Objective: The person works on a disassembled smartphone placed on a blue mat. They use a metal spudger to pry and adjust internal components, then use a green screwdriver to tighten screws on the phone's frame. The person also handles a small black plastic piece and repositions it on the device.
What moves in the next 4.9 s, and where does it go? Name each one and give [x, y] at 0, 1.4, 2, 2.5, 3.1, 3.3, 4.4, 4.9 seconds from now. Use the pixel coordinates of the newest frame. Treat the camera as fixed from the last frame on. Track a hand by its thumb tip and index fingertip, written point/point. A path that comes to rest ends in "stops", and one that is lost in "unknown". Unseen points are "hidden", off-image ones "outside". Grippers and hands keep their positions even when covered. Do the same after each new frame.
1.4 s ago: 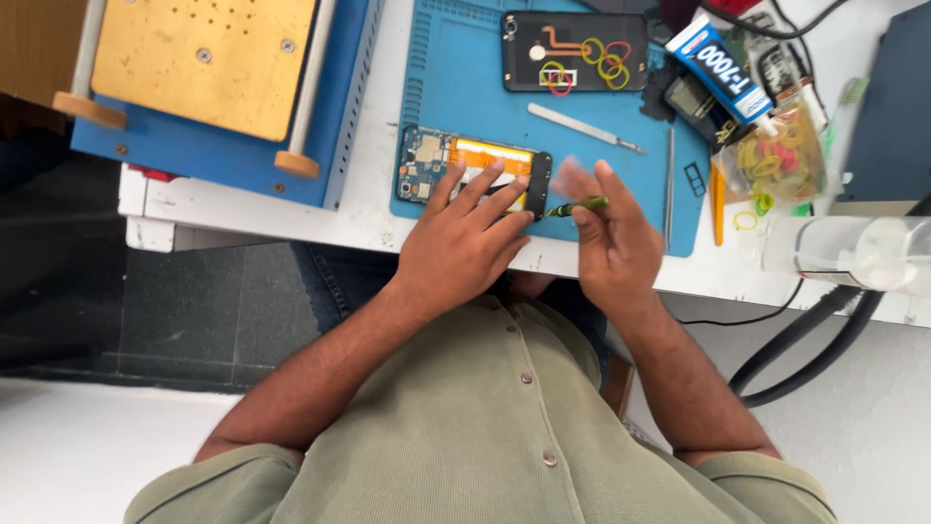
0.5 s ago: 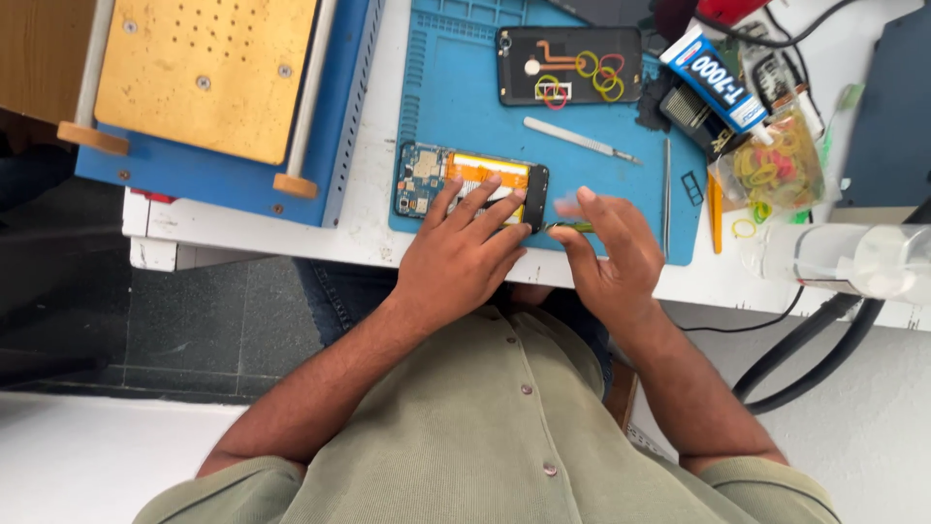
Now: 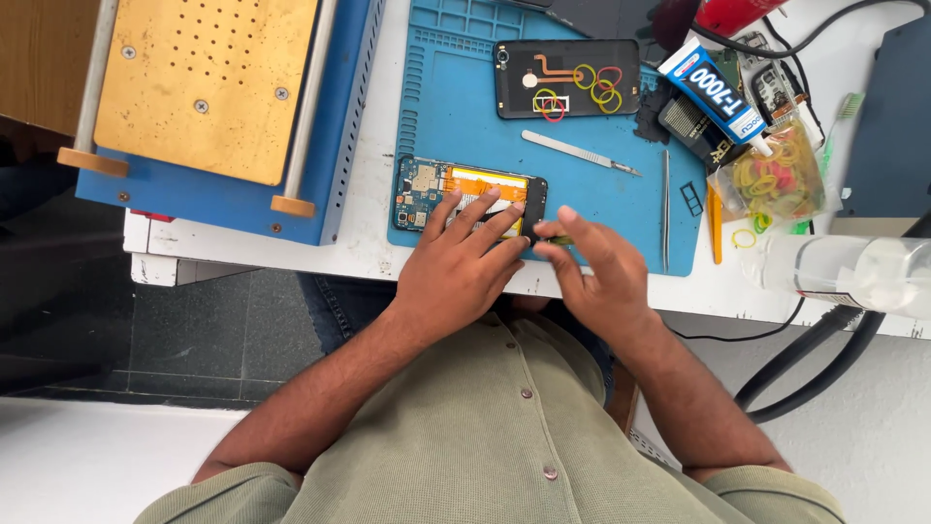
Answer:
green screwdriver: [561, 239] [670, 247] [598, 253] [589, 253] [587, 258] [596, 236] [561, 195] [555, 205]
left hand: [517, 266]/[519, 240] [516, 244]/[517, 249] [507, 237]/[512, 257] [503, 234]/[509, 254] [506, 238]/[511, 256] [515, 251]/[524, 246] [519, 287]/[521, 241] [516, 282]/[519, 240]
right hand: [546, 244]/[567, 207] [650, 249]/[745, 213] [566, 260]/[666, 214] [556, 259]/[648, 220] [560, 262]/[643, 226] [573, 248]/[656, 187] [545, 194]/[562, 139] [547, 205]/[563, 157]

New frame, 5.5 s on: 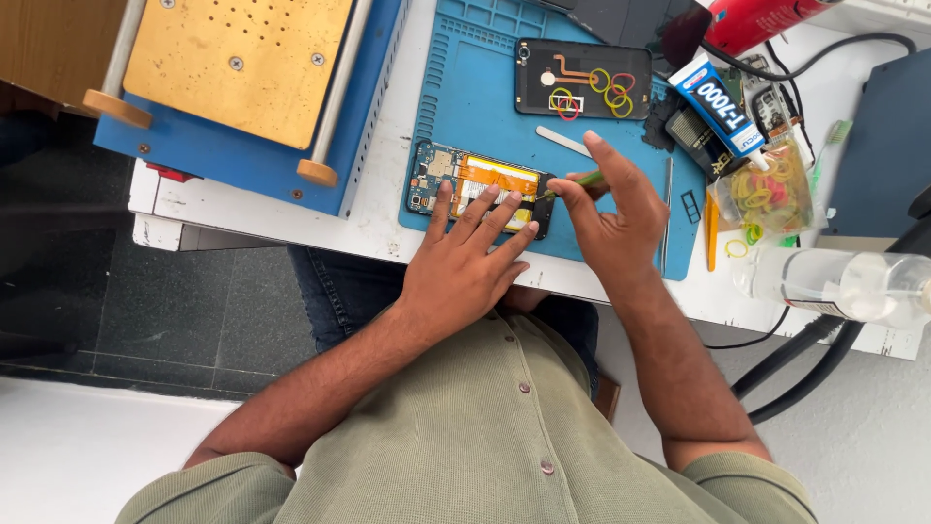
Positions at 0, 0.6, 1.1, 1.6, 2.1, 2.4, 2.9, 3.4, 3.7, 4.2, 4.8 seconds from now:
green screwdriver: [579, 182] [579, 185] [577, 186] [608, 189] [651, 241] [651, 247] [655, 248] [655, 248] [598, 251] [587, 249] [585, 257]
left hand: [523, 268]/[530, 227] [525, 268]/[532, 227] [525, 270]/[531, 230] [522, 271]/[528, 224] [525, 269]/[522, 230] [526, 270]/[521, 234] [524, 272]/[519, 235] [517, 275]/[517, 239] [518, 279]/[518, 248] [518, 273]/[506, 266] [518, 271]/[505, 266]
right hand: [555, 184]/[590, 133] [565, 187]/[595, 133] [559, 190]/[587, 140] [585, 192]/[652, 139] [634, 241]/[714, 217] [629, 245]/[709, 218] [631, 245]/[709, 225] [636, 245]/[721, 225] [590, 255]/[660, 206] [571, 253]/[643, 204] [568, 262]/[642, 221]

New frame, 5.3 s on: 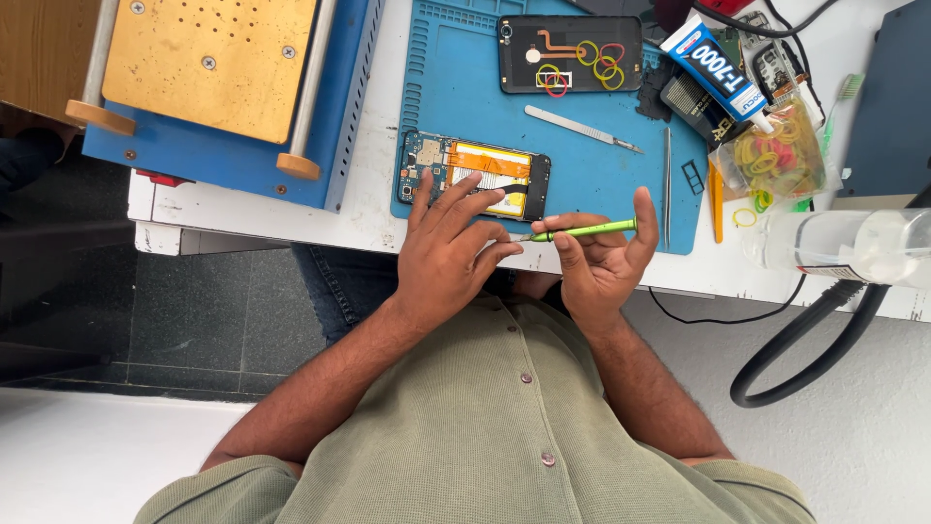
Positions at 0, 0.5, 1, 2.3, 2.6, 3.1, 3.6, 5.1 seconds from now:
green screwdriver: [583, 230] [583, 231] [583, 232] [606, 184] stops
small black plastic cover piece: [652, 96] [652, 96] [652, 96] [655, 93] [655, 93] [702, 104] [677, 172] [495, 187]
left hand: [519, 252]/[499, 243] [519, 252]/[497, 243] [518, 251]/[497, 243] [531, 220]/[529, 196] [529, 218]/[528, 197] [525, 221]/[523, 216] [527, 220]/[530, 212] [444, 244]/[406, 177]
right hand: [565, 237]/[640, 189] [563, 238]/[639, 193] [563, 238]/[638, 194] [633, 122]/[652, 83] [642, 108]/[653, 83] [750, 100]/[742, 103] [683, 177]/[700, 144] [497, 238]/[504, 181]

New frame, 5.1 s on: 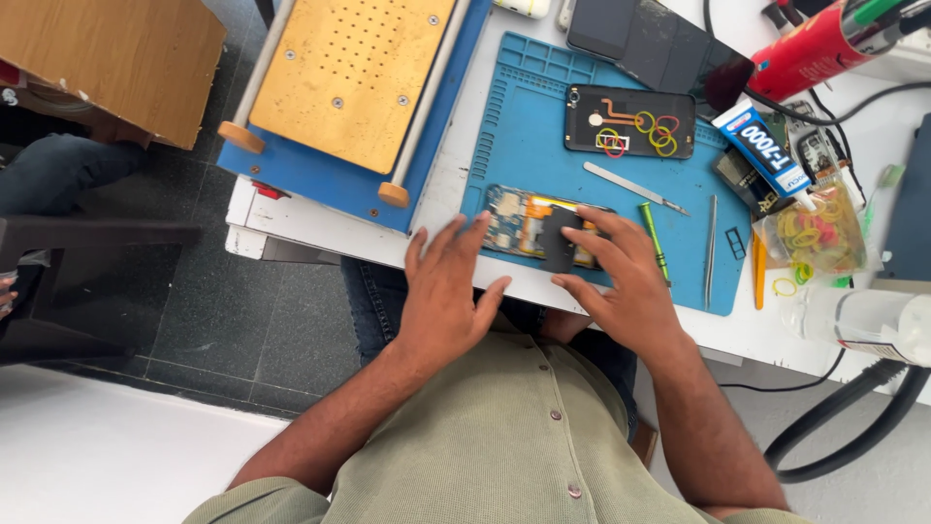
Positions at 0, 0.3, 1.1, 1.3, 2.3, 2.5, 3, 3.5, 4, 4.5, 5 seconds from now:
small black plastic cover piece: [561, 237] [516, 227] [511, 220] [510, 220] [517, 221] [518, 220] [518, 217] [515, 215] [516, 214] [517, 220] [516, 223]
left hand: [504, 283]/[482, 219] [492, 275]/[483, 221] [490, 268]/[487, 226] [490, 264]/[488, 224] [507, 245]/[506, 221] [512, 243]/[508, 220] [489, 241]/[505, 213] [495, 237]/[489, 204] [498, 237]/[494, 200] [519, 245]/[506, 194] [523, 248]/[513, 179]
right hand: [555, 283]/[568, 232] [520, 270]/[518, 219] [512, 258]/[511, 217] [516, 257]/[516, 219] [536, 252]/[537, 214] [530, 251]/[533, 219] [521, 247]/[524, 195] [520, 248]/[512, 201] [522, 250]/[509, 213] [540, 251]/[531, 220] [537, 244]/[533, 226]

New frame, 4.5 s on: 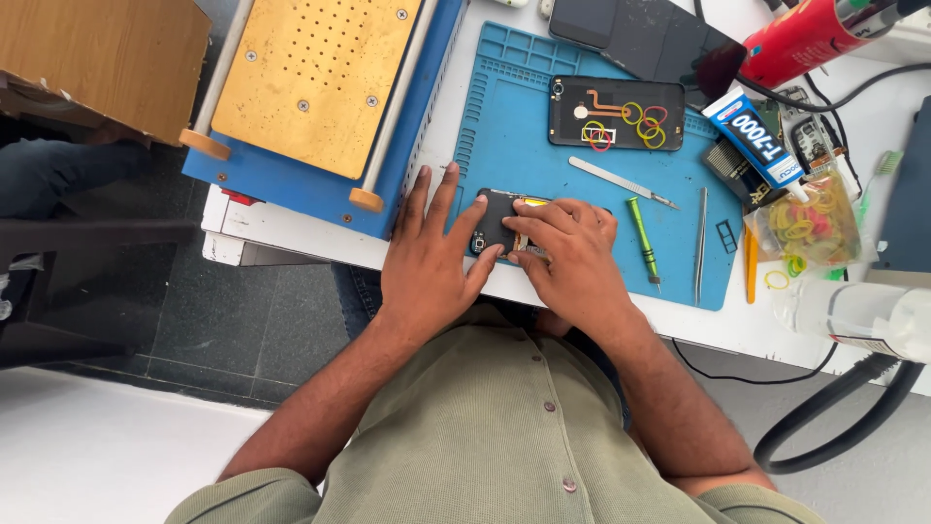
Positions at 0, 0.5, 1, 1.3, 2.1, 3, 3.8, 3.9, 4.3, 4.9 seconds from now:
green screwdriver: [644, 243] [644, 243] [644, 243] [644, 243] [653, 227] [627, 252] [566, 236] [572, 239] [565, 259] [561, 267]
left hand: [496, 249]/[481, 197] [501, 252]/[487, 182] [500, 254]/[468, 216] [501, 257]/[471, 214] [498, 258]/[484, 210] [498, 267]/[499, 226] [498, 271]/[488, 262] stops
right hand: [517, 255]/[508, 224] [514, 249]/[510, 230] [515, 250]/[507, 228] [514, 256]/[498, 222] [655, 260]/[679, 209] [605, 269]/[694, 212] [547, 247]/[617, 195] [549, 249]/[628, 202] [540, 268]/[624, 237] [531, 271]/[606, 251]

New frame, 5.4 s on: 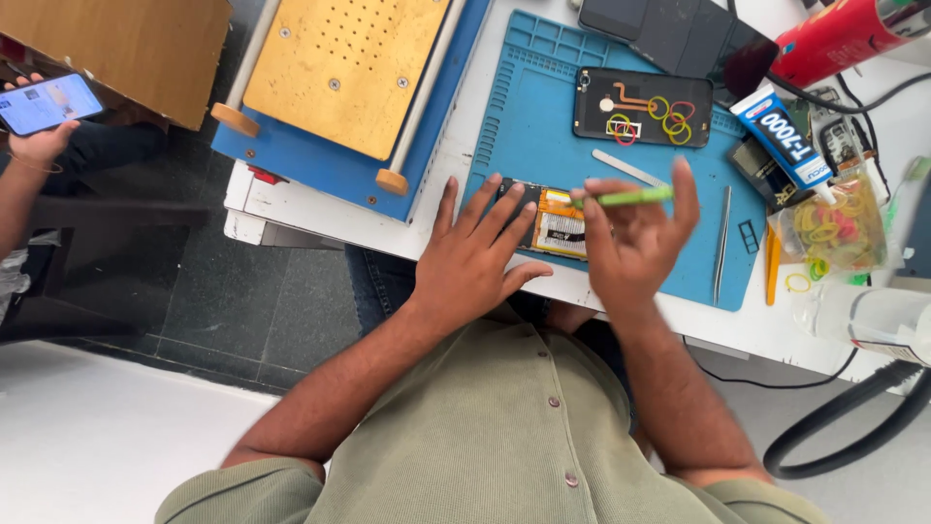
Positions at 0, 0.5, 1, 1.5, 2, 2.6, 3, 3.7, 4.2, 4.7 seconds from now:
green screwdriver: [623, 198] [587, 172] [569, 170] [560, 170] [558, 166] [660, 182] [703, 252] [659, 248] [589, 227] [596, 239]
left hand: [547, 274]/[527, 208] [557, 285]/[527, 201] [544, 304]/[526, 204] [539, 305]/[524, 210] [503, 305]/[504, 226] [504, 299]/[510, 230] [508, 296]/[514, 230] [525, 290]/[526, 243] [530, 256]/[520, 242] [527, 251]/[515, 246]
right hand: [591, 207]/[675, 171] [566, 182]/[625, 133] [547, 171]/[566, 126] [550, 162]/[572, 113] [539, 171]/[560, 117] [619, 188]/[721, 141] [675, 250]/[775, 224] [639, 253]/[734, 205] [569, 232]/[649, 181] [568, 244]/[651, 201]

